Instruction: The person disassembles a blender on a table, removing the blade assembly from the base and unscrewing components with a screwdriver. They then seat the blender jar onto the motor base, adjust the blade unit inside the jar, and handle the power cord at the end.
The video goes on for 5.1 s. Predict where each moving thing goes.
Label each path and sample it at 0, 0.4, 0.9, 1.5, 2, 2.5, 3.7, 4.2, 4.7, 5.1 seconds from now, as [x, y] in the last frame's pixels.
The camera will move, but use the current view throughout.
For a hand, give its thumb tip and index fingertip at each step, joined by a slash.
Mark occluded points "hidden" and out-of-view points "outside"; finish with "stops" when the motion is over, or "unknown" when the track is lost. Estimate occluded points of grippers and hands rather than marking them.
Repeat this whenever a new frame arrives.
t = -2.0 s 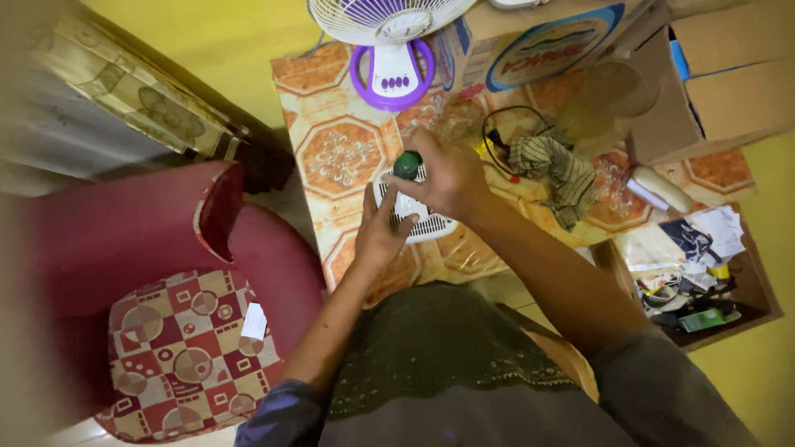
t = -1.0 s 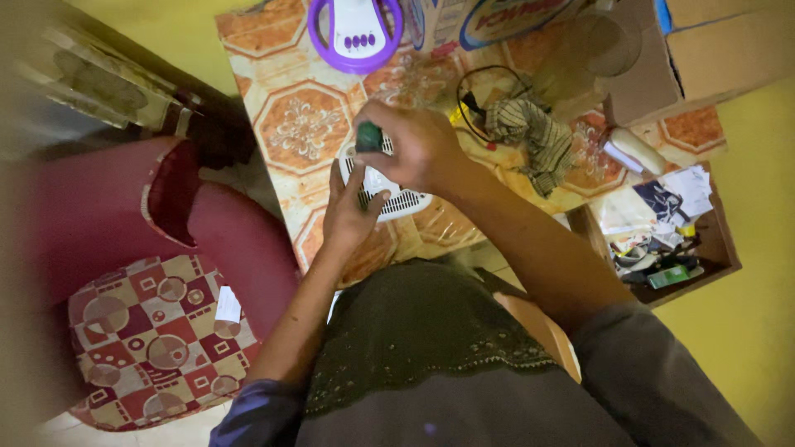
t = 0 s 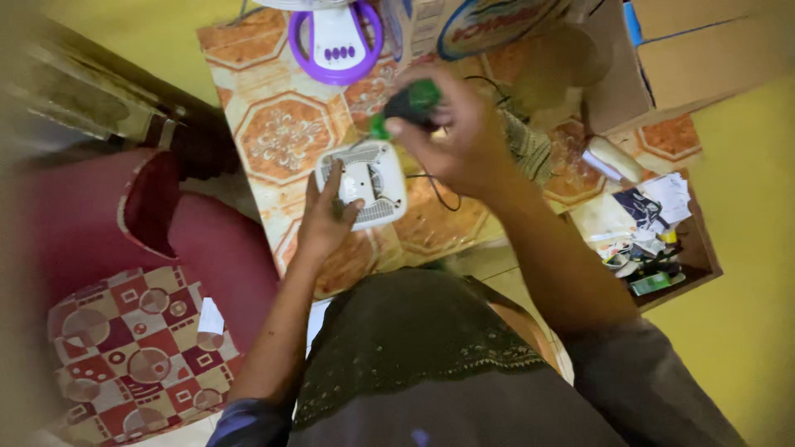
white blender motor base: [363, 185] [349, 186] [336, 185] [334, 184] [336, 185] [345, 184] [357, 180] stops
green and black screwdriver: [395, 117] [522, 160] [516, 164] [512, 163] [516, 157] [504, 139] [443, 162] [437, 168] stops
left hand: [362, 205]/[337, 159] [348, 206]/[326, 170] [332, 207]/[308, 180] [330, 206]/[305, 180] [331, 207]/[305, 181] [340, 200]/[315, 174] [355, 211]/[328, 181] [354, 213]/[328, 184] [362, 204]/[362, 183] [368, 199]/[367, 190]
right hand: [395, 129]/[399, 97] [521, 167]/[531, 145] [512, 172]/[517, 153] [505, 171]/[509, 150] [511, 165]/[515, 146] [514, 152]/[516, 124] [466, 173]/[460, 146] [458, 177]/[452, 155] stops

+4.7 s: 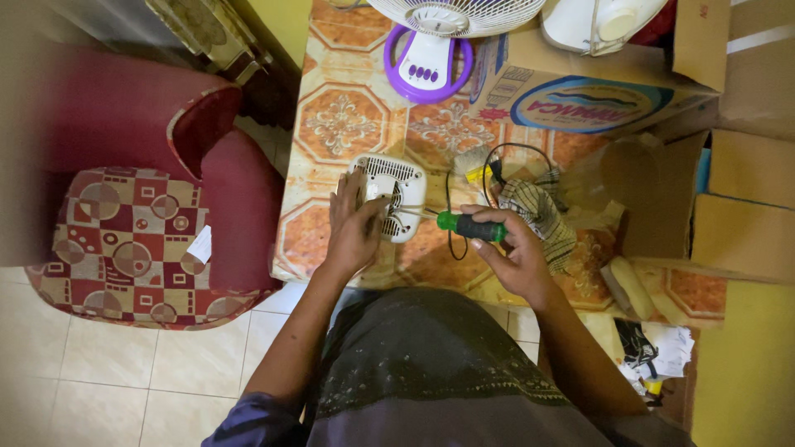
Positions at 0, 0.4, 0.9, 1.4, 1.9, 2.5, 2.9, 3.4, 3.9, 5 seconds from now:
left hand: [380, 219]/[390, 201] [388, 216]/[391, 208] [389, 222]/[395, 213] [386, 218]/[393, 209] [385, 217]/[393, 211] [381, 218]/[391, 213] [385, 218]/[397, 211] stops
right hand: [474, 244]/[477, 220] [476, 244]/[478, 221] [482, 240]/[486, 218] [488, 241]/[491, 219] [488, 244]/[490, 221] [484, 249]/[488, 226] [469, 246]/[474, 221] [463, 236]/[466, 213] stops

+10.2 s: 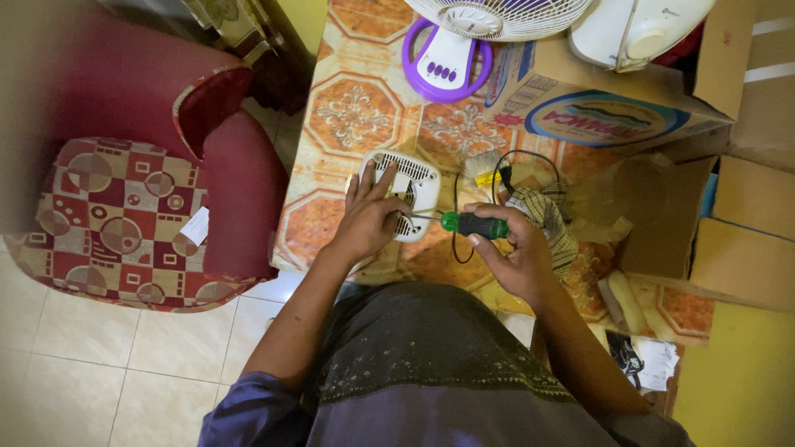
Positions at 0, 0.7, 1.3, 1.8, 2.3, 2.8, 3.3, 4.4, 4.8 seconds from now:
green and black screwdriver: [462, 223] [460, 223] [459, 221] [458, 221] [448, 224] [437, 223] [435, 220] [439, 214] [426, 209]
left hand: [397, 218]/[406, 215] [399, 220]/[410, 209] [400, 222]/[410, 211] [402, 223]/[410, 218] [403, 223]/[410, 218] [403, 224]/[410, 218] [396, 223]/[415, 201] [422, 245]/[442, 194] [423, 222]/[438, 195]
right hand: [472, 239]/[476, 214] [469, 239]/[474, 213] [467, 236]/[474, 211] [467, 236]/[476, 210] [442, 243]/[459, 210] [443, 242]/[441, 204] [445, 241]/[442, 194] [415, 216]/[435, 182] [431, 230]/[426, 190]

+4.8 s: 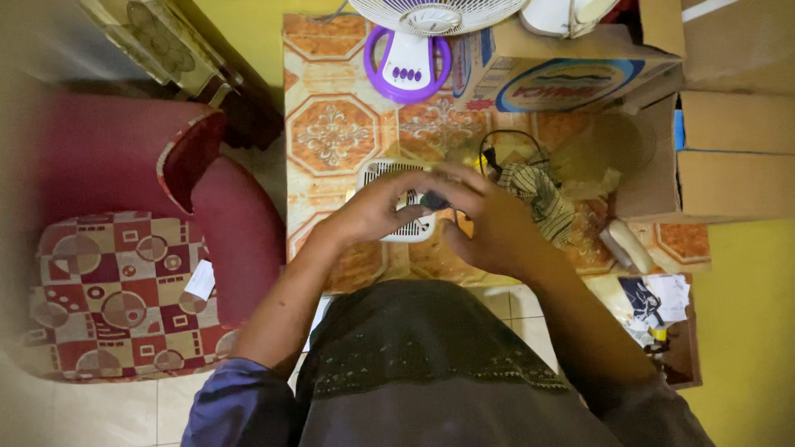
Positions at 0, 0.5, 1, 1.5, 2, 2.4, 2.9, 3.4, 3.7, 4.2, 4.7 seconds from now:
left hand: [427, 216]/[434, 186] [426, 220]/[439, 178] [426, 227]/[438, 181] [412, 228]/[429, 182] [416, 221]/[428, 178] [419, 215]/[431, 171] [422, 226]/[435, 182] [407, 214]/[432, 181] [418, 218]/[428, 188] [415, 230]/[431, 183] [411, 213]/[430, 180]
right hand: [442, 219]/[428, 182] [415, 206]/[442, 179] [411, 202]/[445, 177] [415, 211]/[431, 191] [423, 220]/[421, 189] [415, 205]/[440, 177] [407, 201]/[448, 193] [416, 215]/[438, 193] [408, 208]/[443, 178] [404, 199]/[437, 187] [418, 216]/[412, 181]

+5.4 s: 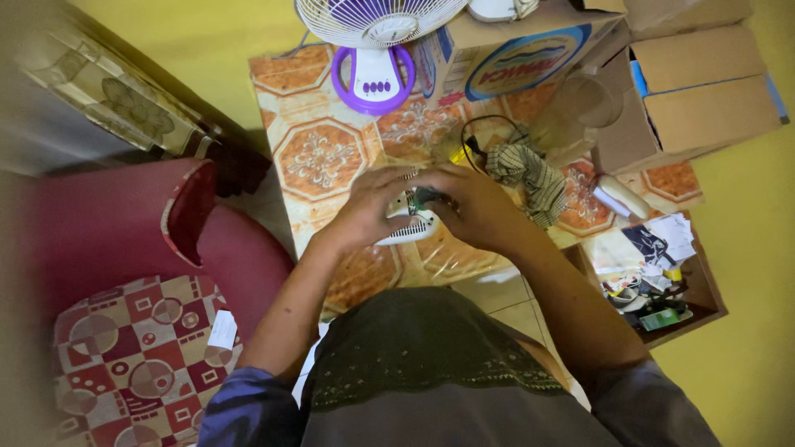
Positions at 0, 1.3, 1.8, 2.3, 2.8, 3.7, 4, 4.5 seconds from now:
white blender motor base: [399, 205] [402, 206] [400, 206] [391, 211] [384, 192] [396, 235] [356, 254] [386, 218]
green and black screwdriver: [425, 196] [447, 192] [511, 166] [452, 199] [461, 194] [451, 228] [402, 238] [424, 199]
left hand: [412, 223]/[422, 177] [399, 242]/[396, 186] [395, 238]/[389, 182] [334, 216]/[373, 225] [332, 188]/[348, 179] [364, 240]/[354, 214] [314, 262]/[309, 238] [378, 234]/[345, 211]
right hand: [426, 207]/[409, 180] [426, 201]/[445, 179] [509, 154]/[516, 135] [412, 166]/[413, 175] [419, 162]/[407, 165] [436, 239]/[411, 196] [389, 247]/[360, 212] [412, 212]/[382, 181]

